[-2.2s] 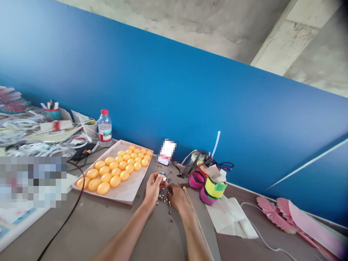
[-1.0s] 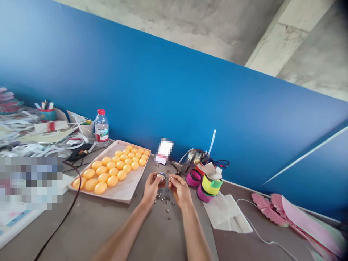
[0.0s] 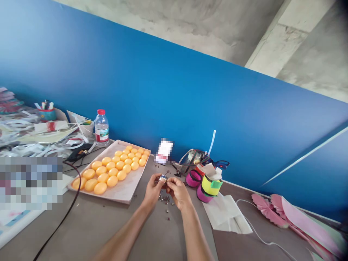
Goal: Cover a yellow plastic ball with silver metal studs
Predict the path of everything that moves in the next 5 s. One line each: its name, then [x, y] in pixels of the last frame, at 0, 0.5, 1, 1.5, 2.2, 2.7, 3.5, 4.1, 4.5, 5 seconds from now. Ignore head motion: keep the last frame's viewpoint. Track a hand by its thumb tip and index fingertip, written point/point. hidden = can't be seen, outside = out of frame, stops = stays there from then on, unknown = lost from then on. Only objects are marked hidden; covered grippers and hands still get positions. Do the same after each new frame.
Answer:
left hand: [165, 179]/[162, 176] [164, 178]/[162, 175] [163, 177]/[162, 175] [159, 174]/[158, 173] [159, 174]/[158, 173] [163, 177]/[162, 175] [165, 179]/[163, 177] [165, 179]/[163, 178] [165, 180]/[163, 177] [162, 175]/[161, 173]
right hand: [167, 183]/[169, 182] [168, 180]/[167, 184] [167, 182]/[166, 179] [163, 198]/[160, 193] [167, 186]/[165, 186] [167, 180]/[167, 181] [167, 182]/[169, 183] [167, 182]/[168, 183] [166, 181]/[169, 183] [169, 183]/[168, 183]

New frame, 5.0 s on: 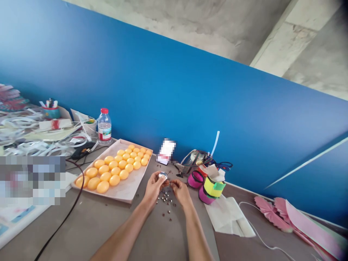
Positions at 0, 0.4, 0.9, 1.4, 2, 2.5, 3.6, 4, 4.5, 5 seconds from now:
silver-studded ball: [163, 177] [164, 176] [163, 177] [161, 179] [160, 183] [157, 183] [166, 179] [167, 178] [166, 181] [163, 178]
left hand: [164, 176]/[163, 173] [163, 174]/[165, 172] [161, 174]/[164, 169] [159, 173]/[164, 173] [162, 176]/[162, 179] [153, 171]/[164, 176] [168, 181]/[165, 173] [168, 184]/[163, 171] [168, 185]/[166, 175] [160, 174]/[163, 173]
right hand: [171, 184]/[170, 184] [169, 190]/[166, 187] [168, 190]/[164, 186] [171, 183]/[170, 184] [168, 185]/[166, 187] [168, 186]/[166, 187] [174, 180]/[173, 178] stops

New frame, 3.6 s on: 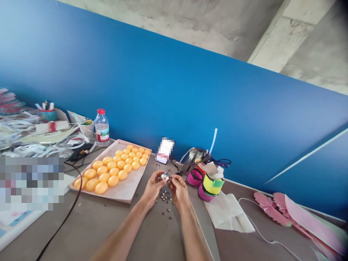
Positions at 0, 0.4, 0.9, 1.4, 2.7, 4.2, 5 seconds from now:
silver-studded ball: [165, 178] [165, 177] [165, 180] [162, 177] [156, 173] [157, 179] [150, 178]
wooden-handled hammer: [192, 210] [192, 210] [192, 210] [192, 210] [192, 210] [188, 200] [201, 207]
left hand: [167, 180]/[163, 172] [167, 182]/[162, 170] [167, 184]/[164, 174] [159, 173]/[162, 172] [151, 170]/[158, 174] [158, 172]/[159, 175] [148, 169]/[152, 166]
right hand: [173, 178]/[172, 177] [172, 179]/[172, 177] [171, 179]/[171, 178] [171, 179]/[172, 178] [165, 184]/[160, 184] [190, 196]/[191, 191] [192, 192]/[189, 197]

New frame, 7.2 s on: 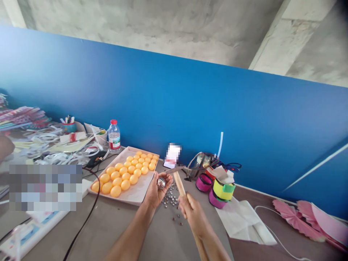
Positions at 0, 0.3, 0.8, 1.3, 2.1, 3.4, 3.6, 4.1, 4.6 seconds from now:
silver-studded ball: [161, 183] [160, 183] [162, 178] [163, 180] [163, 179] [162, 180] [161, 182] [159, 186] [158, 189]
wooden-handled hammer: [184, 201] [183, 201] [184, 199] [179, 202] [181, 202] [186, 200] [182, 201] [184, 200] [177, 207]
right hand: [179, 197]/[179, 205] [177, 198]/[179, 208] [179, 198]/[180, 207] [178, 200]/[178, 207] [180, 199]/[181, 207] [181, 198]/[182, 206] [179, 200]/[181, 209] [179, 201]/[182, 209] [178, 204]/[182, 212]

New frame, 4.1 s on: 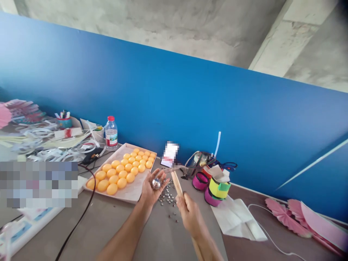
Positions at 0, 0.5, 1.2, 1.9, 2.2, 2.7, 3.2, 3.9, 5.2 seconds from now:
silver-studded ball: [156, 184] [155, 187] [155, 187] [162, 177] [162, 175] [161, 176] [163, 179] [163, 179] [163, 176]
wooden-handled hammer: [181, 198] [174, 205] [175, 204] [186, 197] [187, 197] [183, 198] [179, 199] stops
left hand: [152, 172]/[158, 170] [151, 172]/[158, 170] [152, 172]/[160, 170] [160, 174]/[161, 171] [158, 172]/[165, 174] [156, 171]/[163, 177] [160, 172]/[165, 175] [160, 173]/[164, 173] [159, 172]/[164, 178]
right hand: [176, 199]/[179, 207] [175, 202]/[178, 210] [175, 201]/[178, 210] [183, 193]/[180, 199] [183, 194]/[181, 200] [179, 196]/[179, 204] [179, 197]/[181, 206] [178, 197]/[179, 205] [178, 197]/[178, 205]

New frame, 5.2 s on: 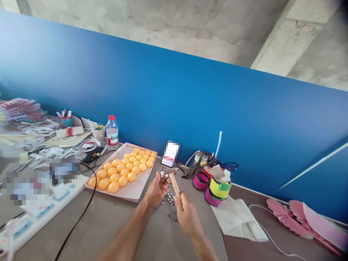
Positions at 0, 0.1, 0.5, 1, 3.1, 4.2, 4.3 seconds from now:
silver-studded ball: [164, 175] [164, 174] [164, 174] [165, 174] [139, 181] stops
wooden-handled hammer: [179, 198] [184, 197] [185, 197] [184, 196] [198, 198] stops
left hand: [159, 171]/[164, 177] [159, 171]/[164, 177] [159, 171]/[164, 174] [161, 172]/[166, 169] [132, 173]/[133, 169] [134, 177]/[137, 171] [134, 176]/[137, 169]
right hand: [179, 196]/[179, 204] [180, 195]/[180, 202] [181, 195]/[181, 202] [181, 195]/[182, 203] [197, 199]/[198, 197] [194, 197]/[195, 192] [192, 196]/[192, 191]

